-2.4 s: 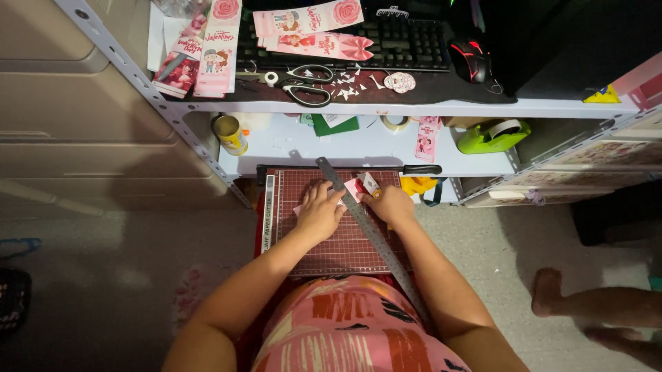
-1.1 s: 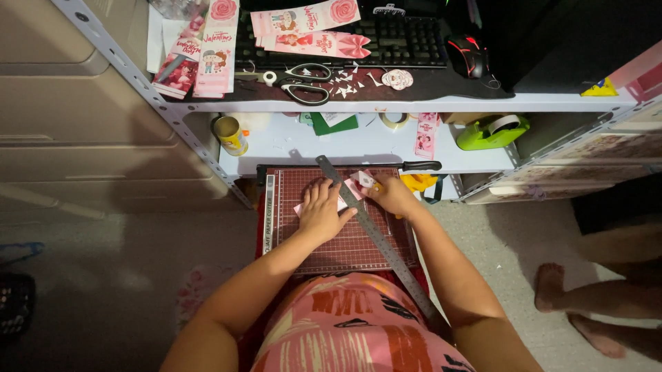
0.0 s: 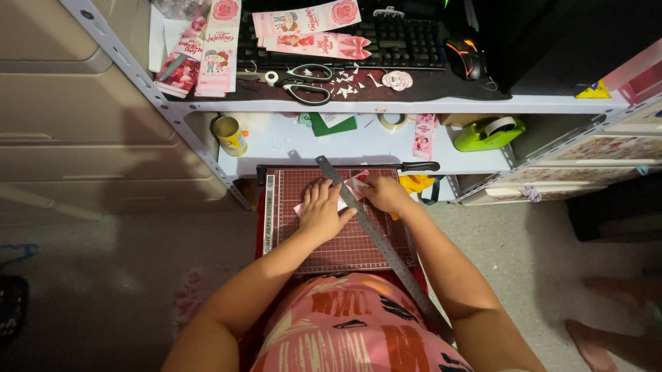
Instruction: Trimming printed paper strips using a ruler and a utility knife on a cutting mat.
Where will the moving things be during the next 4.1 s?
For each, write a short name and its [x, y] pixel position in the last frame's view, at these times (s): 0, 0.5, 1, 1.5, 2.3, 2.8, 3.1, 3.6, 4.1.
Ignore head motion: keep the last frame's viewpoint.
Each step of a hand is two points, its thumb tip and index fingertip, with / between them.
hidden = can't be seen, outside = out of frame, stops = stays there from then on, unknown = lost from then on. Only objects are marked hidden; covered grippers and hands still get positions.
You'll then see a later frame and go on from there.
right hand: [359, 190]/[363, 188] [358, 189]/[362, 186] [355, 179]/[358, 181] [352, 184]/[356, 181] [352, 182]/[354, 181] [353, 189]/[354, 190] [357, 191]/[357, 188] [366, 201]/[370, 198] [364, 202]/[367, 200]

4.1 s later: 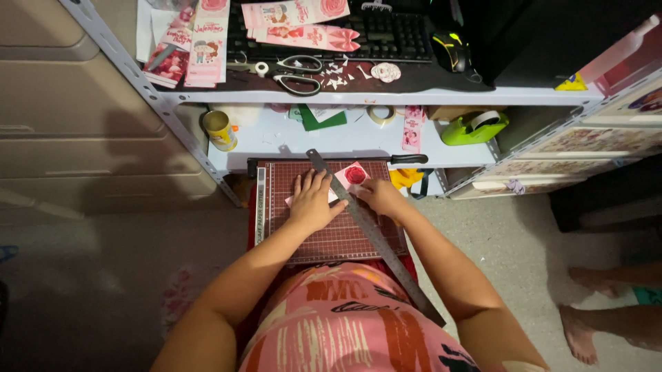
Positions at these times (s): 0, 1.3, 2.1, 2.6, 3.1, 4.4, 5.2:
left hand: [347, 203]/[329, 177] [344, 213]/[332, 186] [340, 215]/[333, 193] [340, 216]/[327, 192] [340, 217]/[323, 188] [347, 216]/[321, 185] [347, 216]/[321, 185]
right hand: [356, 192]/[359, 190] [354, 182]/[374, 167] [362, 178]/[376, 165] [358, 180]/[374, 165] stops

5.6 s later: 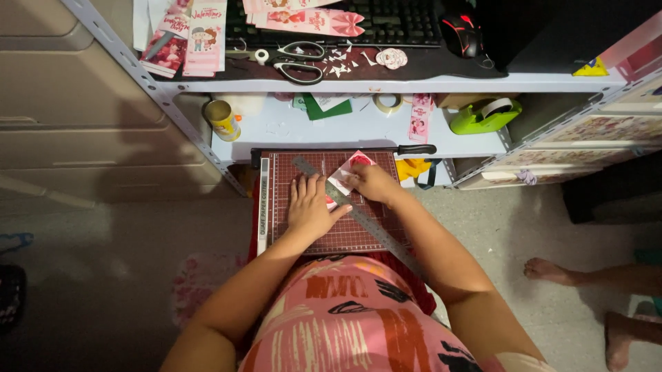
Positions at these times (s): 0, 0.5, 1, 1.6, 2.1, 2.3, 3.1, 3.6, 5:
steel ruler: [374, 227] [374, 227] [375, 227] [375, 227] [375, 230] [376, 231] [376, 230] [376, 230] [377, 213]
pink paper strip with red rose: [336, 187] [334, 189] [334, 189] [334, 189] [334, 192] [335, 192] [335, 191] [335, 191] [326, 196]
left hand: [350, 209]/[323, 178] [351, 210]/[323, 180] [350, 210]/[323, 179] [351, 210]/[323, 180] [349, 212]/[325, 182] [349, 212]/[325, 182] [347, 211]/[324, 181] [348, 211]/[323, 180] [318, 240]/[298, 211]
right hand: [344, 178]/[346, 176] [341, 182]/[346, 180] [341, 183]/[345, 179] [338, 182]/[342, 181] [342, 183]/[346, 183] [343, 185]/[347, 185] [353, 196]/[358, 195] [355, 198]/[361, 198] [348, 200]/[363, 178]

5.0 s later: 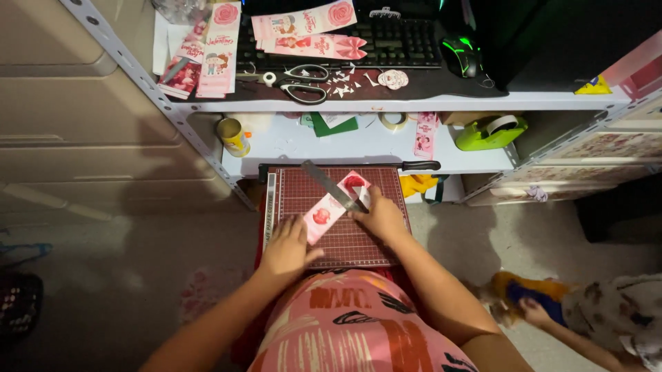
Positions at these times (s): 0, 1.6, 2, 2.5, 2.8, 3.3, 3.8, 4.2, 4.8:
pink paper strip with red rose: [329, 210] [207, 12] [222, 40] [219, 47] stops
pink paper strip with cartoon couple and pink rose: [304, 20] [304, 20] [304, 20] [304, 20] [306, 21] [303, 20] outside [319, 198] [306, 213]
left hand: [322, 253]/[304, 224] outside [212, 79]/[212, 73] [287, 33]/[279, 6] [284, 30]/[272, 8] [278, 32]/[272, 6] outside [290, 195]/[288, 190] [281, 219]/[276, 217]

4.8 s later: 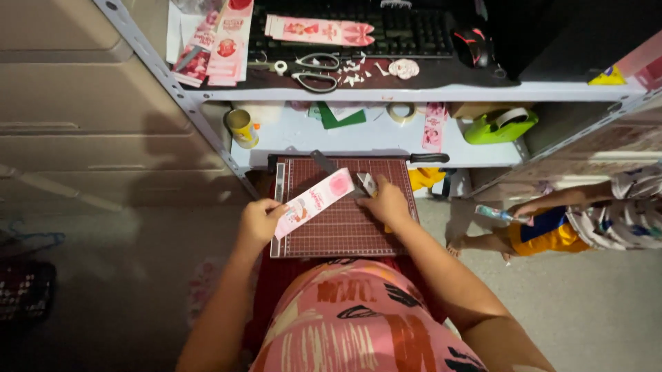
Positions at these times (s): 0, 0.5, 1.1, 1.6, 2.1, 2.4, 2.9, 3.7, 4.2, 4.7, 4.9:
steel ruler: [383, 215] [383, 218] [368, 182] [363, 216] [375, 221] [373, 226] stops
yellow utility knife: [374, 192] [380, 198] [395, 193] [375, 207] [385, 208] [383, 211] stops
pink paper strip with cartoon couple and pink rose: [311, 203] [308, 211] [308, 211] [314, 201] [343, 194] [348, 191] stops
left hand: [287, 208]/[283, 206] [308, 185]/[299, 166] [330, 126]/[321, 113] [327, 235]/[316, 210] [337, 214]/[331, 193] [343, 211]/[336, 195] [344, 207]/[337, 190] [349, 207]/[337, 187] stops
right hand: [361, 200]/[374, 181] [364, 204]/[376, 187] [381, 192]/[390, 184] [358, 212]/[366, 199] [367, 211]/[376, 199] [366, 213]/[374, 199] [367, 213]/[374, 198] [367, 217]/[375, 204] stops

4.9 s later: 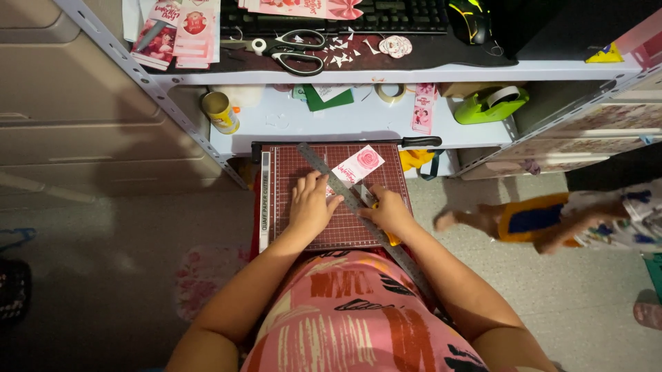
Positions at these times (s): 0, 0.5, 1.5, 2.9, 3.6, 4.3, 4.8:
yellow utility knife: [375, 207] [375, 207] [368, 180] [375, 180] [380, 192] [369, 178] [365, 177]
right hand: [360, 212]/[368, 196] [360, 212]/[368, 195] [347, 175]/[350, 167] [353, 178]/[355, 182] [360, 189]/[365, 190] [350, 174]/[354, 174] [345, 173]/[350, 173]

